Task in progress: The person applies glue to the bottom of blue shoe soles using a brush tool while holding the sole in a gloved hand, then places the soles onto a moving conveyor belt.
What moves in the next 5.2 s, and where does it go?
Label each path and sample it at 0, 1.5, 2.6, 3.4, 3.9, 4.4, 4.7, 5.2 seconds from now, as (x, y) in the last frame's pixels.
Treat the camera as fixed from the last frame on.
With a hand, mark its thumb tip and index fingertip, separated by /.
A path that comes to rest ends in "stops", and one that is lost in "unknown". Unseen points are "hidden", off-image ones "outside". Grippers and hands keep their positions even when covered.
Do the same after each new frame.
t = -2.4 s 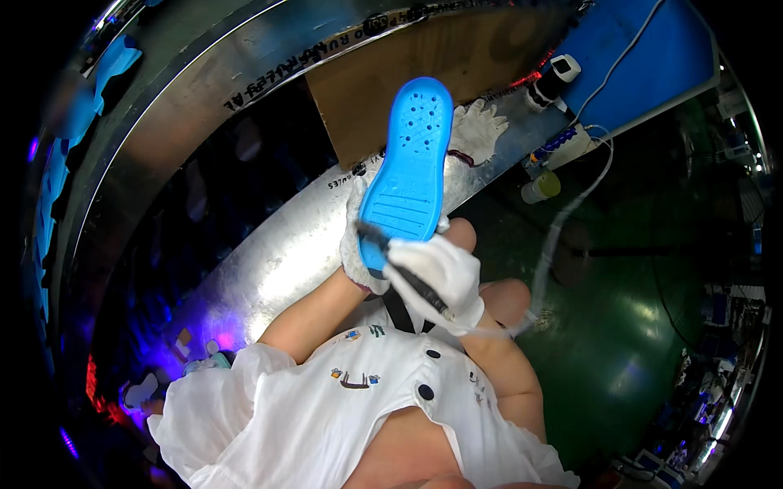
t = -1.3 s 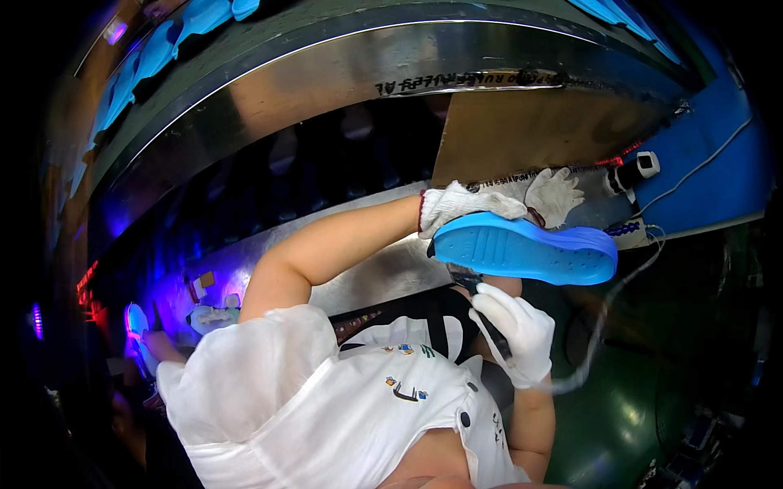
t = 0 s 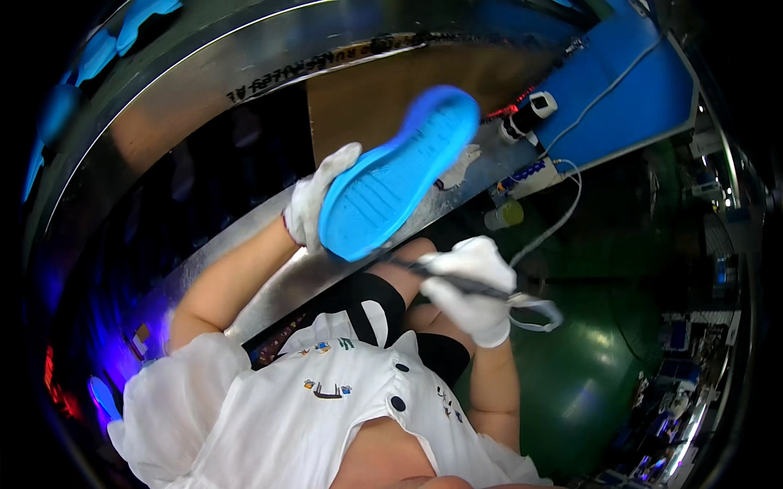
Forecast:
black glue brush with tube: (450, 280) (447, 246) (426, 244) (445, 229) (416, 245) (389, 275) (399, 274) (381, 307)
blue shoe sole: (394, 177) outside stops
blue shoe sole: hidden outside (362, 199) (407, 199) (397, 194) (393, 188) (397, 196) (411, 230)
left hand: (363, 155)/(395, 172) (193, 26)/(180, 27) (318, 200)/(367, 208) (326, 216)/(402, 234) (320, 217)/(383, 211) (316, 206)/(393, 213) (331, 195)/(387, 206) (342, 182)/(365, 196)
right hand: (429, 281)/(432, 265) (439, 252)/(447, 235) (424, 243)/(428, 236) (418, 230)/(426, 220) (393, 242)/(404, 231) (373, 275)/(381, 261) (384, 279)/(387, 264) (381, 311)/(367, 291)

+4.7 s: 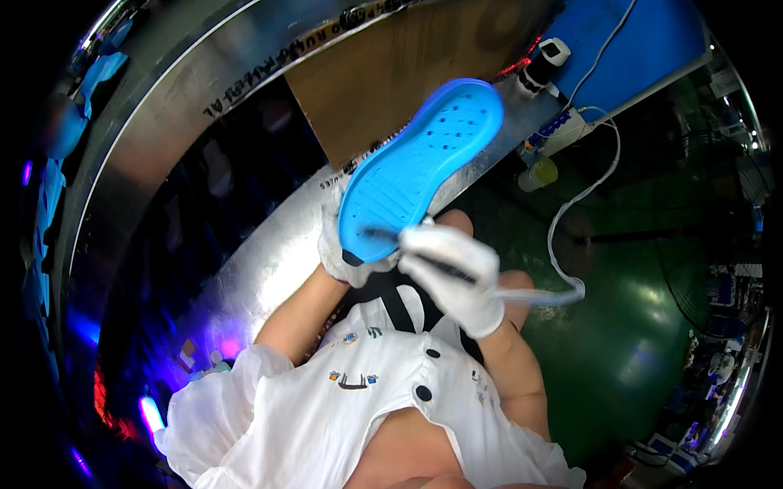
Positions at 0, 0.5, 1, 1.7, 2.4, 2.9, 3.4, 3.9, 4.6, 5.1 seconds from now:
black glue brush with tube: (422, 254) (409, 293) (429, 274) (475, 258) (441, 250) (453, 212) (455, 205) (407, 221) (399, 269) (399, 283)
blue shoe sole: (414, 171) (434, 204) (418, 186) (365, 129) outside stops
blue shoe sole: (78, 102) (78, 102) (78, 102) (78, 102) (103, 65) (289, 154) (376, 194) (393, 180) stops
left hand: (343, 183)/(405, 183) (352, 167)/(382, 176) (361, 156)/(380, 167) (270, 129)/(365, 138) (111, 92)/(106, 95) (317, 275)/(319, 256) (348, 184)/(386, 204) (346, 188)/(399, 187) (370, 186)/(427, 191) (386, 199)/(426, 193)
right hand: (408, 262)/(408, 245) (409, 296)/(391, 278) (432, 278)/(417, 264) (447, 270)/(457, 247) (416, 250)/(424, 233) (435, 216)/(441, 197) (443, 205)/(450, 199) (398, 221)/(403, 213) (393, 266)/(394, 252) (381, 285)/(386, 268)

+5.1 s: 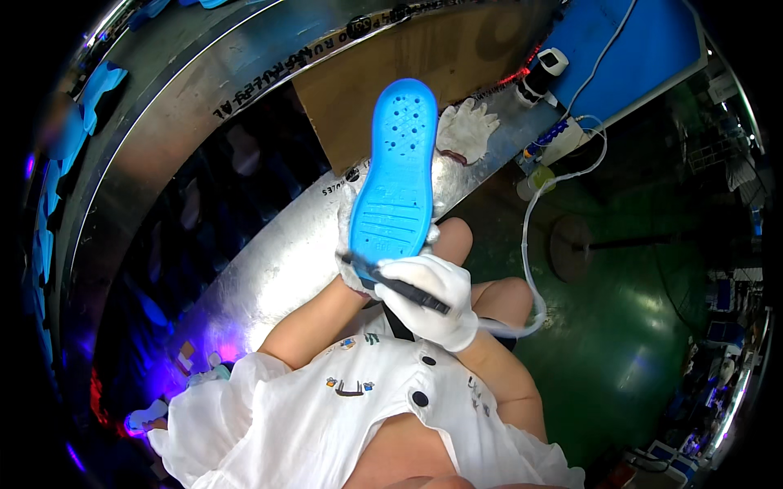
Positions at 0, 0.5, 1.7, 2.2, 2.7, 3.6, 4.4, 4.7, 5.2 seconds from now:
black glue brush with tube: (399, 285) (402, 285) (450, 253) (426, 228) (465, 254) (484, 221) (422, 196) (436, 211) (437, 240)
blue shoe sole: (395, 180) (390, 175) (414, 185) (405, 170) hidden outside stops
blue shoe sole: (68, 129) (68, 129) (68, 129) (68, 129) (68, 129) (364, 196) (406, 199) (413, 196) (406, 194)
left hand: (386, 204)/(426, 198) (336, 173)/(418, 179) (383, 141)/(406, 145) (350, 153)/(425, 164) unknown
right hand: (382, 287)/(386, 269) (387, 284)/(392, 270) (448, 265)/(440, 245) (428, 238)/(428, 224) (462, 270)/(473, 240) (477, 222)/(484, 210) (417, 202)/(422, 193) (422, 222)/(428, 209) (413, 258)/(415, 242)

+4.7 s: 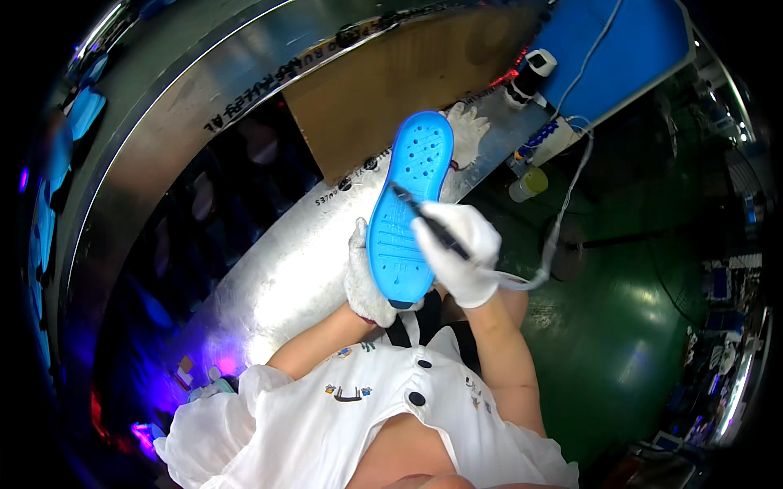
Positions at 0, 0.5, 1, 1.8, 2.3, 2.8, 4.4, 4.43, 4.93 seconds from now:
black glue brush with tube: (432, 224) (434, 254) (400, 282) (398, 298) (415, 276) (425, 276) (477, 255) (472, 253) (443, 254)
blue shoe sole: (407, 208) (401, 206) (399, 204) (414, 210) (423, 220) (422, 228) (241, 25) (220, 10) (184, 13)
left hand: (350, 221)/(407, 221) (337, 220)/(406, 218) (336, 213)/(411, 203) (348, 184)/(412, 189) (360, 184)/(408, 199) (382, 185)/(390, 196) (144, 74)/(290, 11) (135, 73)/(280, 5) (111, 108)/(101, 118)
right hand: (418, 235)/(424, 222) (410, 272)/(412, 256) (393, 277)/(396, 261) (397, 299)/(393, 284) (407, 289)/(403, 274) (404, 292)/(401, 278) (455, 269)/(463, 247) (451, 267)/(459, 245) (436, 259)/(434, 241)

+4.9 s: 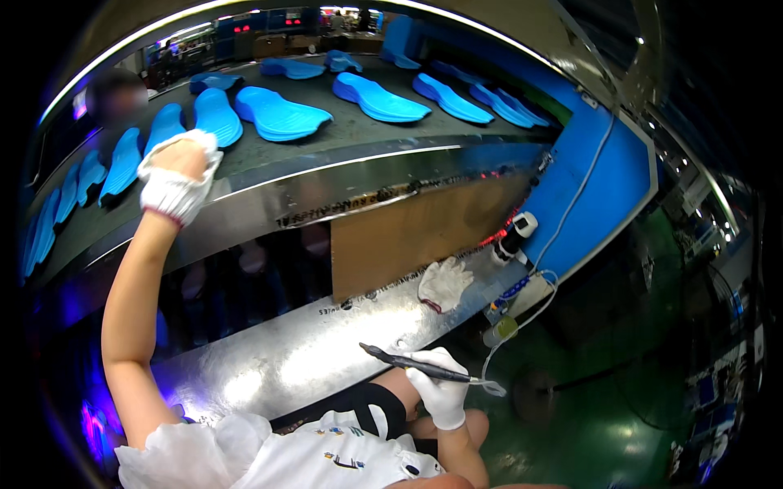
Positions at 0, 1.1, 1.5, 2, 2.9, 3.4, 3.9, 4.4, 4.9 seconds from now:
black glue brush with tube: (418, 366) (400, 336) (384, 368) (407, 363) (383, 385) (403, 389) (421, 384) (433, 351) (440, 374)
blue shoe sole: (215, 117) (386, 323) (397, 322) (392, 316) (415, 340) (418, 351) (411, 336) (419, 318) (245, 96)
left hand: (219, 152)/(206, 152) (357, 325)/(392, 332) (356, 325)/(399, 335) (348, 316)/(396, 326) (376, 304)/(406, 326) (395, 310)/(400, 326) (399, 300)/(413, 319) (368, 298)/(415, 314) (214, 129)/(288, 118)
right hand: (413, 369)/(414, 354) (389, 335)/(394, 333) (383, 361)/(387, 351) (392, 364)/(398, 354) (379, 394)/(377, 380) (398, 397)/(396, 383) (423, 393)/(419, 379) (418, 358)/(421, 346) (435, 383)/(446, 364)

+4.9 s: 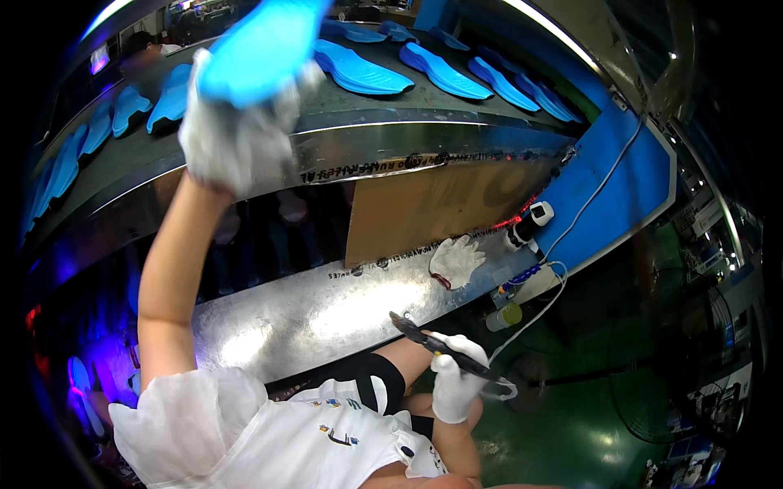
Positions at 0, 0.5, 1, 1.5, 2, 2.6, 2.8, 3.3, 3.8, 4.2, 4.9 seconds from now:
black glue brush with tube: (443, 348) (427, 342) (452, 340) (439, 334) (396, 324) (385, 344) (414, 325) (414, 329) (389, 351) (399, 340) (400, 357)
blue shoe sole: (263, 49) (357, 69) (357, 69) (357, 69) (357, 69) hidden hidden hidden hidden hidden hidden
blue shoe sole: (171, 98) (234, 68) (367, 276) (381, 286) (401, 287) (412, 285) (408, 286) (409, 286) (423, 298) (426, 302) (424, 313)
left hand: (228, 78)/(310, 70) (237, 103)/(228, 98) (338, 341)/(334, 337) (340, 275)/(380, 296) (356, 287)/(402, 299) (351, 290)/(404, 302) (350, 290)/(402, 303) (354, 285)/(403, 303) (380, 285)/(409, 292) (385, 282)/(413, 293) (372, 267)/(402, 290)
right hand: (437, 357)/(450, 338) (423, 346)/(426, 333) (444, 340)/(451, 332) (437, 333)/(441, 327) (395, 320)/(401, 312) (384, 336)/(390, 323) (398, 330)/(406, 319) (391, 338)/(397, 328) (392, 358)/(387, 342) (388, 346)/(390, 331) (392, 362)/(393, 344)

